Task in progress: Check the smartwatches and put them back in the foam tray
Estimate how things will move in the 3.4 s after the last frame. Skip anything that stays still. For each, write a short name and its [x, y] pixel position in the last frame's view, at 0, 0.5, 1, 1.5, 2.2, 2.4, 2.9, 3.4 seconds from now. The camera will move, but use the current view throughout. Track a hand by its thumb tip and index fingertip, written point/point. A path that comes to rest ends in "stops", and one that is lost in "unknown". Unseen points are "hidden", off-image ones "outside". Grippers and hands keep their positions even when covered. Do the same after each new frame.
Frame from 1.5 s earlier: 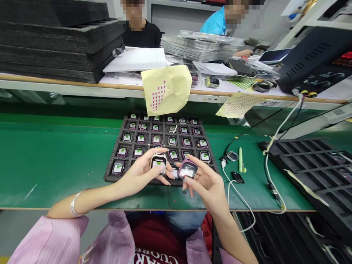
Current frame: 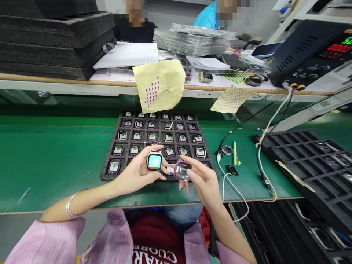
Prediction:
white smartwatch: [155, 161] [155, 162] [155, 164] [156, 164] [131, 166] hidden hidden hidden
purple smartwatch: [149, 167] [149, 167] [149, 167] [149, 167] [149, 167] [148, 166] [156, 160] [158, 158]
blue smartwatch: [171, 170] [171, 170] [171, 170] [171, 170] [171, 170] [167, 167] [177, 166] [181, 160]
left hand: [165, 173]/[164, 147] [164, 169]/[165, 148] [164, 174]/[165, 149] [165, 177]/[166, 149] [134, 171]/[135, 159] [145, 170]/[146, 160] [160, 169]/[159, 157] [158, 161]/[166, 152]
right hand: [186, 171]/[181, 154] [183, 176]/[179, 153] [185, 172]/[178, 156] [180, 181]/[179, 154] [178, 171]/[174, 162] [169, 173]/[169, 164] [178, 174]/[180, 155] [180, 168]/[180, 149]

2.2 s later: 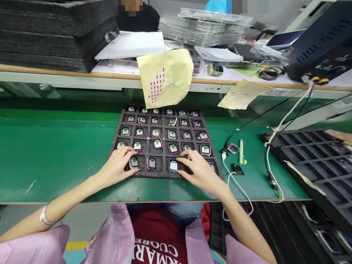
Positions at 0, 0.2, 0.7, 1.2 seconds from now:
purple smartwatch: [152, 163] [151, 163] [160, 157] [161, 156]
blue smartwatch: [173, 166] [171, 165] [183, 166] [190, 162]
left hand: [137, 167]/[138, 155] [148, 167]/[149, 157] [163, 166]/[162, 154] [162, 159]/[171, 149]
right hand: [182, 169]/[178, 159] [173, 171]/[173, 161] [183, 172]/[185, 153] [185, 166]/[185, 147]

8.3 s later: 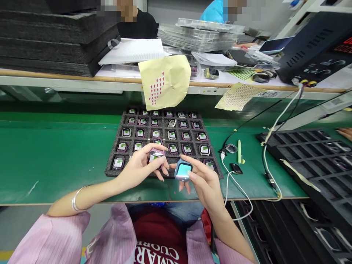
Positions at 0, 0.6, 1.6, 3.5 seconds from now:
purple smartwatch: [157, 157] [158, 157] [159, 165] hidden
left hand: [166, 159]/[167, 150] [167, 164]/[167, 145] [160, 170]/[163, 159] [160, 263]/[167, 258]
right hand: [187, 172]/[182, 155] [180, 175]/[183, 151] [177, 172]/[174, 158] [158, 180]/[155, 175]

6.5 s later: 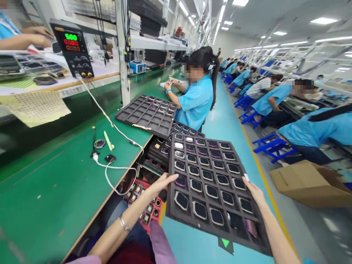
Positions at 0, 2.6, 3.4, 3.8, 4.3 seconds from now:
black foam tray of smartwatches: [209, 183] [18, 236] outside stops
black watch charger with white cable: [110, 158] hidden hidden hidden outside
left hand: [177, 173]/[177, 178] outside unknown
right hand: [238, 171]/[236, 174] [79, 151]/[89, 144] unknown

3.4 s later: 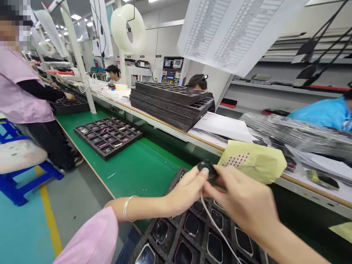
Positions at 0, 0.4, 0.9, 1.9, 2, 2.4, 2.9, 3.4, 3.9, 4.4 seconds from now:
black watch charger with white cable: [207, 171] [185, 201] [190, 196] [188, 205] [188, 205] [188, 204] [188, 206] [187, 206] [190, 200] [202, 205]
silver smartwatch: [185, 178] [185, 178] [190, 177] [190, 201] [190, 201] [190, 200] [190, 200] [189, 201] [191, 178] [190, 182]
left hand: [207, 170]/[219, 171] [191, 196]/[186, 205] [197, 203]/[193, 202] [196, 208]/[191, 209] [195, 208]/[191, 209] [195, 209]/[192, 207] [194, 210]/[193, 207] [194, 208]/[193, 207] [199, 209]/[195, 205] [210, 217]/[207, 218]
right hand: [203, 184]/[208, 179] [190, 174]/[187, 173] [186, 179]/[188, 176] [189, 209]/[187, 193] [189, 209]/[187, 193] [188, 209]/[188, 192] [187, 209]/[187, 193] [188, 209]/[188, 194] [186, 183]/[188, 176] [201, 197]/[200, 188]

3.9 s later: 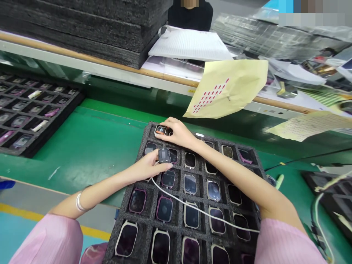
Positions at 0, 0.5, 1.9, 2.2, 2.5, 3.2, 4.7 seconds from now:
black watch charger with white cable: [164, 155] [178, 156] [175, 166] [175, 167] [175, 167] [176, 161] [197, 171]
silver smartwatch: [174, 137] [174, 137] [176, 165] [176, 165] [176, 165] [183, 137] [181, 141]
silver smartwatch: [192, 142] [192, 142] [192, 142] [192, 142] [192, 142] [192, 142] [195, 169]
left hand: [175, 164]/[170, 159] [187, 166]/[183, 167] [184, 171]/[177, 170] [183, 172]/[176, 170] [182, 173]/[177, 171] [186, 175]/[182, 167] [212, 177]/[196, 177]
right hand: [157, 137]/[158, 128] [175, 143]/[173, 135] [174, 173]/[173, 158] [174, 172]/[173, 158] [174, 172]/[174, 158] [177, 147]/[180, 136] [195, 177]/[193, 160]

